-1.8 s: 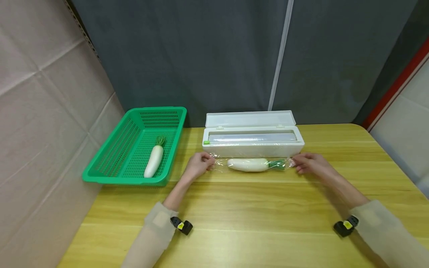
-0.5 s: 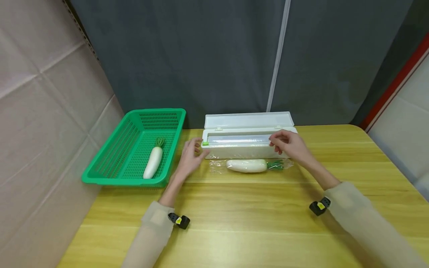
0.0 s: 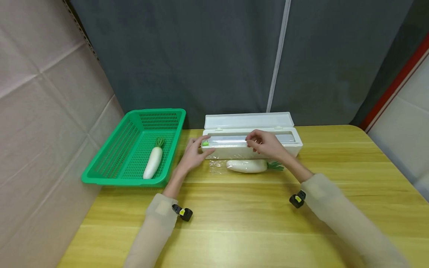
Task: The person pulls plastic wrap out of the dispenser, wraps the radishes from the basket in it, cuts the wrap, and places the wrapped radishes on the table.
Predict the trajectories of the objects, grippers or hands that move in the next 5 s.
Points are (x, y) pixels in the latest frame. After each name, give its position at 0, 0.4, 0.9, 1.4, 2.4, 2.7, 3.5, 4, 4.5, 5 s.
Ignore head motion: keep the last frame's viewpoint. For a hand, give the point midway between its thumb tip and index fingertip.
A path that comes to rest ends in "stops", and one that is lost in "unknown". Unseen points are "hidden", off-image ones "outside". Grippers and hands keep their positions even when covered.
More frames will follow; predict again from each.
small green slide cutter: (206, 144) (206, 144) (206, 144) (205, 144) (206, 143) (206, 143) (208, 143) (210, 142) (225, 143) (242, 143)
right hand: (247, 142) (232, 142) (213, 143) (203, 144) (206, 144) (208, 144) (210, 144) (213, 144) (225, 144) (242, 143)

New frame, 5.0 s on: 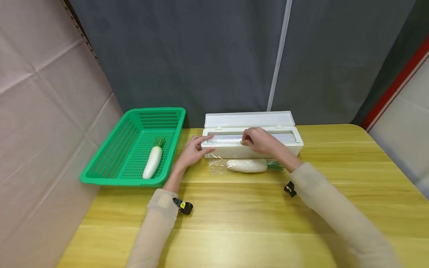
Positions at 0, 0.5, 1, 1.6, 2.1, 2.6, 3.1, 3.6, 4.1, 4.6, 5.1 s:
small green slide cutter: (243, 142) (249, 142) (251, 142) (264, 142) (275, 142) (278, 142) (291, 142) (293, 142) (293, 142) (294, 142) (298, 141)
right hand: (243, 143) (250, 143) (253, 143) (265, 143) (277, 143) (280, 142) (294, 142) (295, 142) (296, 142) (298, 142) (301, 143)

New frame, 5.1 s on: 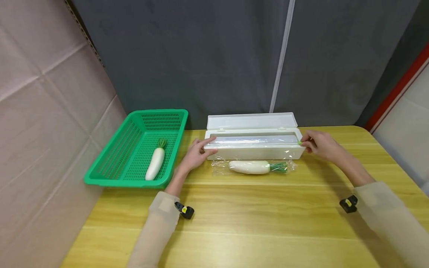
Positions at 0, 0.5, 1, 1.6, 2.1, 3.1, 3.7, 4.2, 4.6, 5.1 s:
left hand: (216, 144) (216, 144) (215, 144) (216, 153) (216, 158) (216, 160) (216, 166) (217, 175) (218, 178) (218, 175)
right hand: (304, 145) (304, 145) (301, 144) (295, 147) (295, 147) (297, 150) (299, 158) (298, 168) (295, 171) (292, 170)

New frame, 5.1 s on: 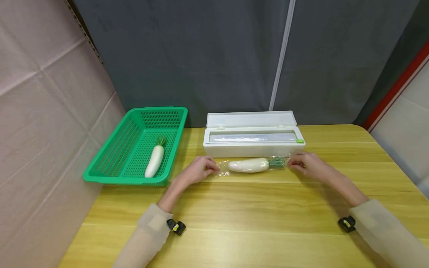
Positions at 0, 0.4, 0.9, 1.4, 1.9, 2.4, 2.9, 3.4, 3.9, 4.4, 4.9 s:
white radish in clear plastic wrap: (255, 165) (254, 164) (254, 163) (254, 165) (253, 166) (257, 161) (259, 154) (256, 147) (260, 148) (266, 150) (265, 152)
left hand: (217, 173) (220, 170) (219, 165) (222, 160) (222, 169) (222, 165) (221, 157) (219, 149) (219, 149) (223, 151) (224, 152)
right hand: (291, 168) (292, 166) (290, 158) (282, 165) (287, 169) (293, 157) (301, 148) (302, 146) (306, 141) (310, 143) (308, 146)

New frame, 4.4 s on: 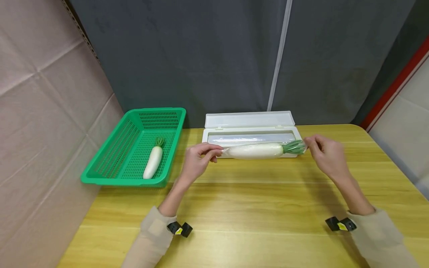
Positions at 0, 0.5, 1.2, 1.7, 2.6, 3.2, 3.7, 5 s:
white radish in clear plastic wrap: (264, 150) (263, 152) (267, 152) (266, 153) (263, 157) (256, 140) (262, 141) (280, 142)
left hand: (222, 151) (222, 153) (228, 167) (238, 167) (255, 171) (254, 158) (261, 158) (232, 147)
right hand: (309, 143) (306, 146) (309, 140) (303, 136) (298, 124) (277, 140) (263, 151) (282, 146)

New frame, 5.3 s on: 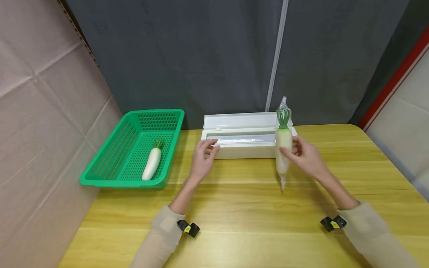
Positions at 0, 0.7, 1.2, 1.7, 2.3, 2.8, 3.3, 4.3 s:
white radish in clear plastic wrap: (284, 143) (295, 140) (308, 139) (326, 140) (346, 142) (353, 143) (353, 142) (361, 143)
left hand: (219, 144) (205, 142) stops
right hand: (286, 146) (298, 141) (313, 139) (330, 140) (354, 145) (362, 146) (362, 143) (370, 145)

